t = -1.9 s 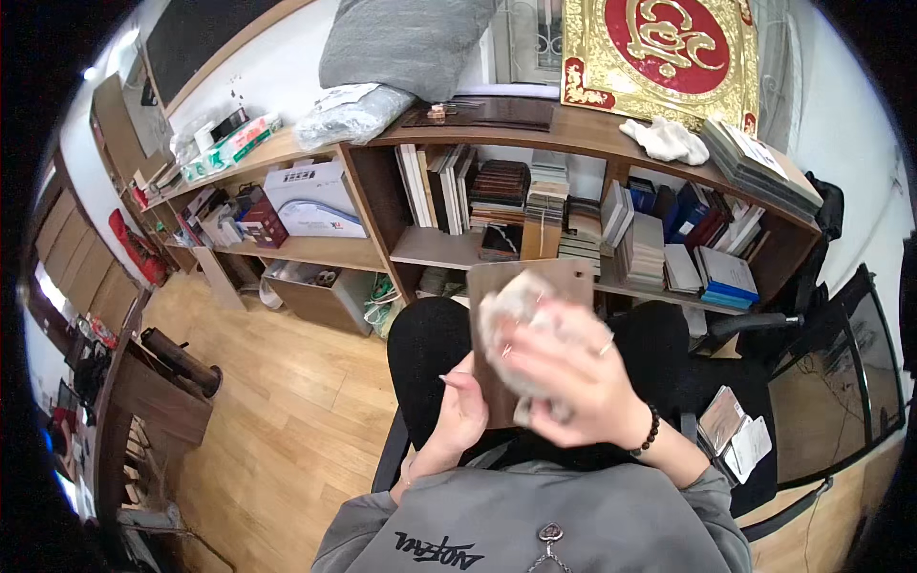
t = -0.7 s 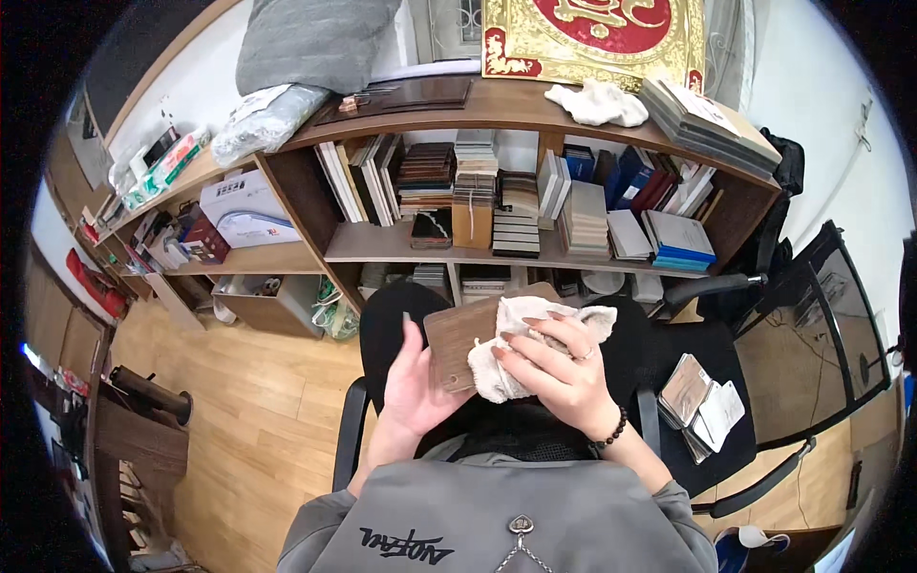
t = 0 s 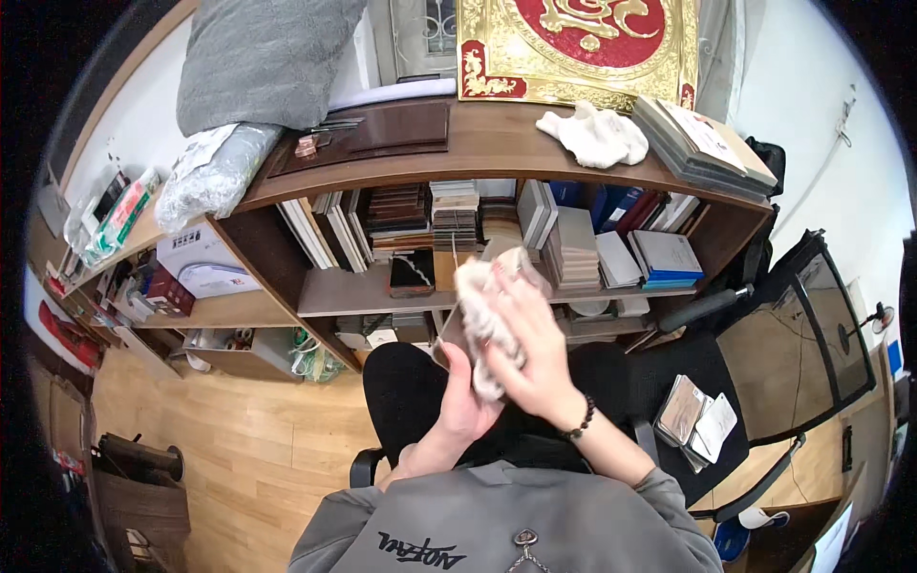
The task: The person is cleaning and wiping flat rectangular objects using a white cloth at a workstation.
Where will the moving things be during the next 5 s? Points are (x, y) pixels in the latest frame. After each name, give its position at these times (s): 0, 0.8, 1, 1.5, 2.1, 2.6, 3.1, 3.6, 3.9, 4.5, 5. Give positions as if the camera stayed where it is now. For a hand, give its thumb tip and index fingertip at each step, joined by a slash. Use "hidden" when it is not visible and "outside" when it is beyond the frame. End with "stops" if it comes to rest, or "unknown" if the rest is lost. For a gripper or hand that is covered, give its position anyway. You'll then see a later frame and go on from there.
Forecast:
brown wood sample board: (487, 312) (530, 346) (520, 333) (481, 375) (521, 348) (511, 401) (513, 349) (534, 396) (503, 383) (496, 393) (474, 317)
off-white cloth: (490, 318) (498, 330) (494, 344) (523, 304) (482, 392) (538, 339) (553, 382) (565, 345) (502, 381) (556, 250) (515, 134)
left hand: (435, 345)/(484, 310) (452, 378)/(497, 331) (437, 384)/(476, 329) (402, 384)/(470, 339) (407, 395)/(476, 349) (500, 394)/(485, 359) (480, 378)/(514, 330) (475, 385)/(518, 357) (445, 380)/(502, 347) (442, 375)/(491, 358) (430, 314)/(465, 302)
right hand: (491, 353)/(485, 303) (522, 382)/(514, 338) (524, 389)/(509, 346) (499, 368)/(493, 320) (503, 425)/(481, 391) (578, 339)/(572, 287) (568, 380)/(580, 370) (564, 386)/(580, 324) (525, 425)/(505, 393) (563, 208)/(552, 193) (519, 338)/(510, 334)

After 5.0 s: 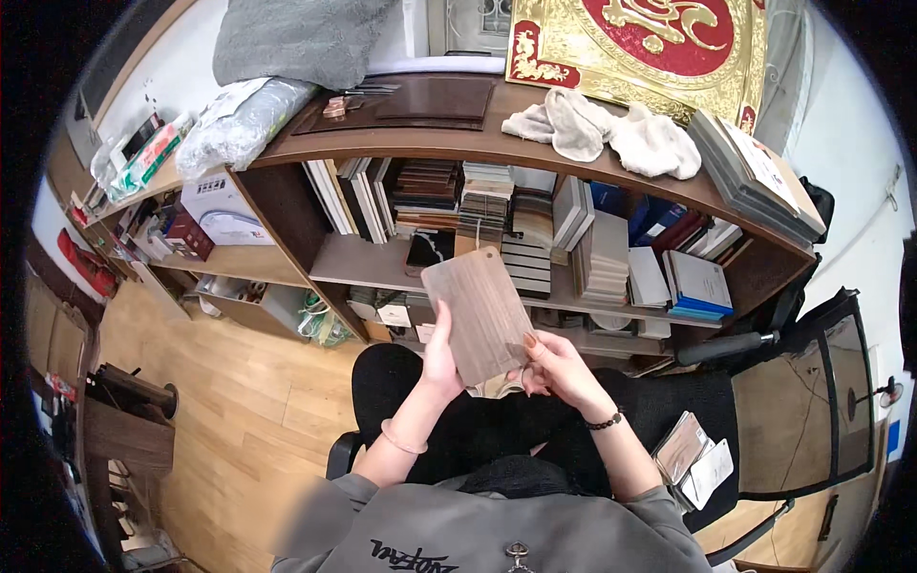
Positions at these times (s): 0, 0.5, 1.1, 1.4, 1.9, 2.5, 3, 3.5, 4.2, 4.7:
brown wood sample board: (480, 315) (534, 222) (538, 211) (535, 216) (516, 221) (523, 218) (528, 211) stops
left hand: (435, 303)/(476, 296) (489, 389)/(487, 372) (490, 388)/(483, 380) (491, 388)/(481, 382) (483, 391)/(472, 389) (483, 390)/(472, 390) (410, 370)/(428, 372) (342, 412)/(346, 432) (331, 410)/(338, 430) (348, 418)/(354, 449)
right hand: (525, 346)/(517, 339) (546, 238)/(544, 243) (551, 234)/(545, 237) (550, 230)/(545, 234) (527, 243)/(522, 246) (539, 240)/(532, 248) (645, 394)/(644, 413) (654, 424)/(652, 434) (637, 429)/(637, 434) (623, 443)/(622, 445)

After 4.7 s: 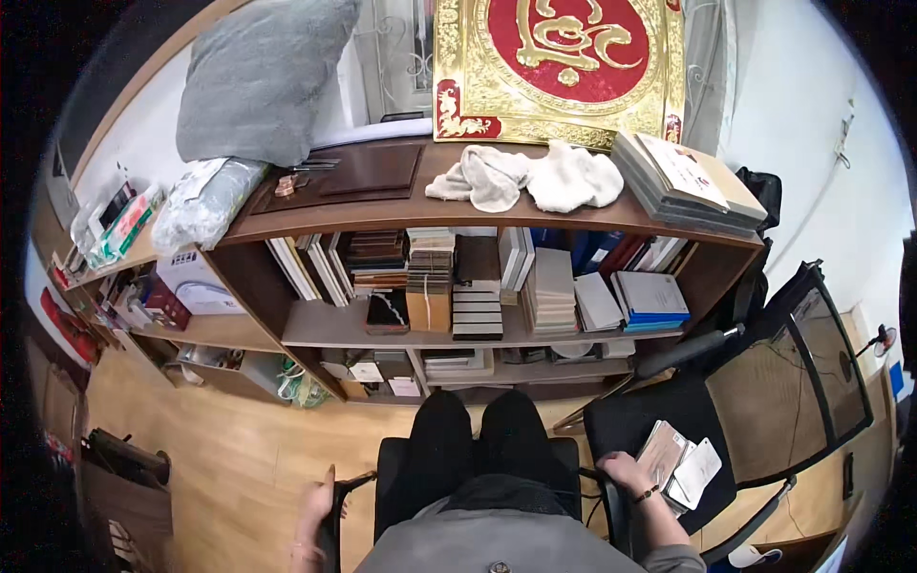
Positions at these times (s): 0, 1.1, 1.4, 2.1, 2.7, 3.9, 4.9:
left hand: (332, 467)/(342, 496) (348, 497)/(339, 506) (345, 485)/(340, 496) (318, 429)/(317, 452) (309, 415)/(310, 432) (441, 387)/(440, 390) (330, 437)/(329, 434)
right hand: (602, 461)/(603, 464) (578, 442)/(584, 444) (572, 477)/(578, 480) (621, 447)/(614, 455) (634, 442)/(676, 438) (630, 447)/(671, 447) (639, 453)/(685, 448)

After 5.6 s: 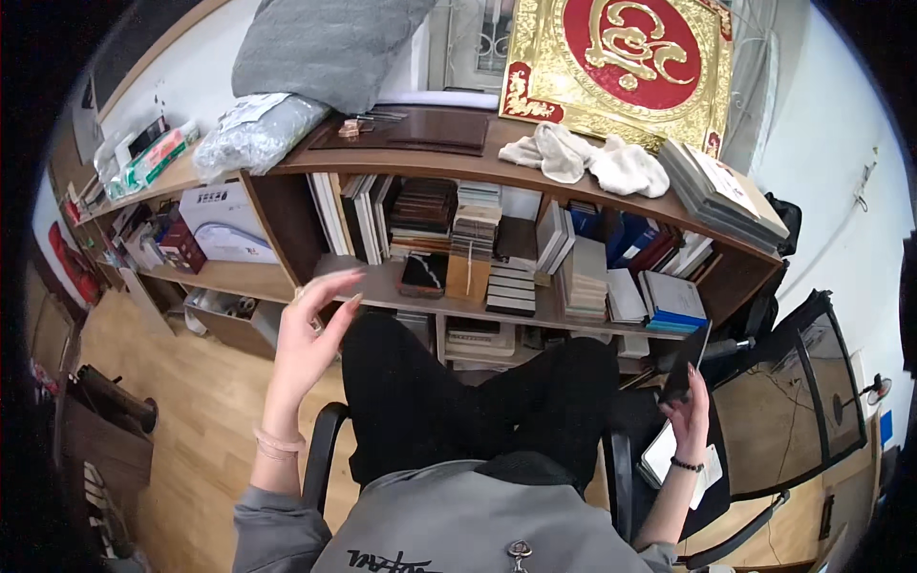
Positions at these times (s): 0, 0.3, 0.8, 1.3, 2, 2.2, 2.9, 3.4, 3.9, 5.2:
off-white cloth: (549, 150) (549, 150) (549, 150) (549, 150) (549, 150) (549, 150) (472, 386) (517, 423) (570, 412) (621, 354)
light wood sample with black back and label: (685, 364) (527, 328) (514, 360) (513, 355) (457, 301) (425, 318) (432, 386) (489, 408) (515, 447) (485, 428)
left hand: (357, 307)/(356, 284) (440, 553)/(374, 466) (429, 561)/(330, 514) (399, 400)/(368, 327) (447, 331)/(459, 305) (403, 337)/(423, 313) (401, 378)/(468, 365) (449, 410)/(506, 395) (441, 422)/(496, 398) (456, 420)/(471, 386)
right hand: (694, 374)/(687, 364) (577, 353)/(532, 332) (546, 375)/(516, 355) (547, 368)/(513, 348) (465, 368)/(484, 270) (539, 154)/(569, 123) (475, 448)/(448, 440) (514, 471)/(498, 452) (572, 424)/(578, 395) (645, 337)/(626, 334)

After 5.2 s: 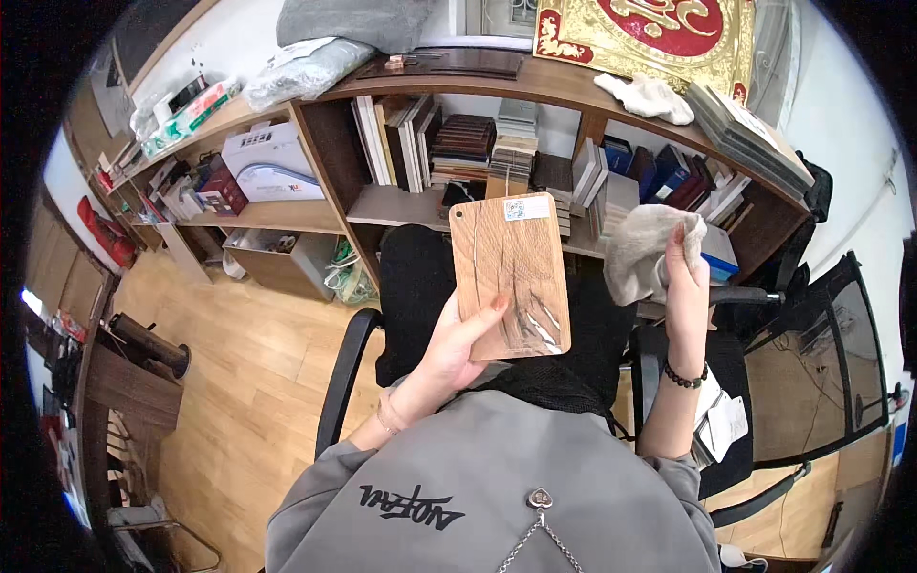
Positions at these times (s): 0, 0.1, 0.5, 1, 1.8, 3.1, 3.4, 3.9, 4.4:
off-white cloth: (648, 252) (627, 254) (536, 301) (555, 307) (595, 262) (620, 243) (542, 246) (517, 254) (530, 286)
light wood sample with black back and label: (510, 276) (504, 274) (490, 267) (521, 270) (544, 291) (517, 284) (510, 224) (474, 227) (494, 226)
left hand: (484, 287)/(502, 265) (493, 292)/(496, 266) (486, 290)/(496, 269) (506, 303)/(520, 282) (509, 283)/(538, 268) (505, 284)/(509, 272) (469, 230)/(516, 228) (431, 232)/(463, 233) (490, 237)/(487, 234)
right hand: (669, 233)/(652, 234) (685, 237)/(642, 231) (531, 302)/(556, 254) (567, 262)/(565, 248) (573, 275)/(581, 237) (617, 243)/(633, 219) (535, 288)/(540, 236) (540, 245)/(541, 221) (555, 219)/(523, 216)

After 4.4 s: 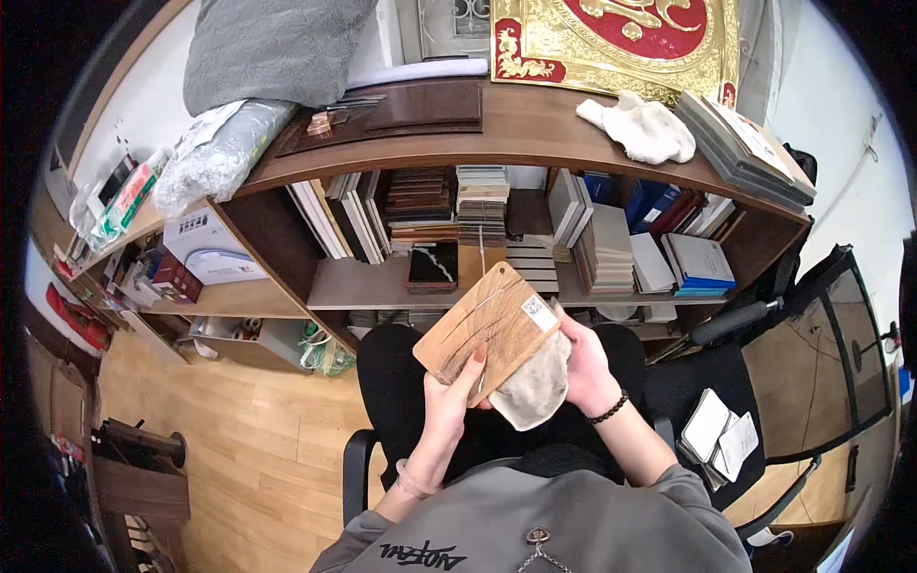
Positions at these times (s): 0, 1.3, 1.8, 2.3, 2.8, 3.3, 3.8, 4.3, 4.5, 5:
off-white cloth: (533, 384) (506, 114) stops
light wood sample with black back and label: (484, 332) (541, 239) (525, 220) (529, 214) stops
white cloth: (639, 127) (639, 127) (639, 127) (639, 127) (639, 127) (639, 127) (560, 372) (560, 379) (557, 383) (541, 340)
wood sample with white back: (705, 424) (705, 424) (705, 424) (705, 424) (705, 424) (705, 424) (705, 424) (705, 424) (705, 421) (661, 298)
left hand: (483, 352)/(476, 337) (505, 367)/(515, 353) (501, 368)/(513, 355) unknown
right hand: (555, 309)/(516, 310) (556, 259)/(553, 270) (540, 233)/(535, 237) (519, 260)/(526, 237) (520, 262)/(527, 242) (646, 149)/(660, 129) (577, 400)/(571, 387) (670, 437)/(703, 421) (674, 436)/(700, 419) (723, 323)/(703, 303)

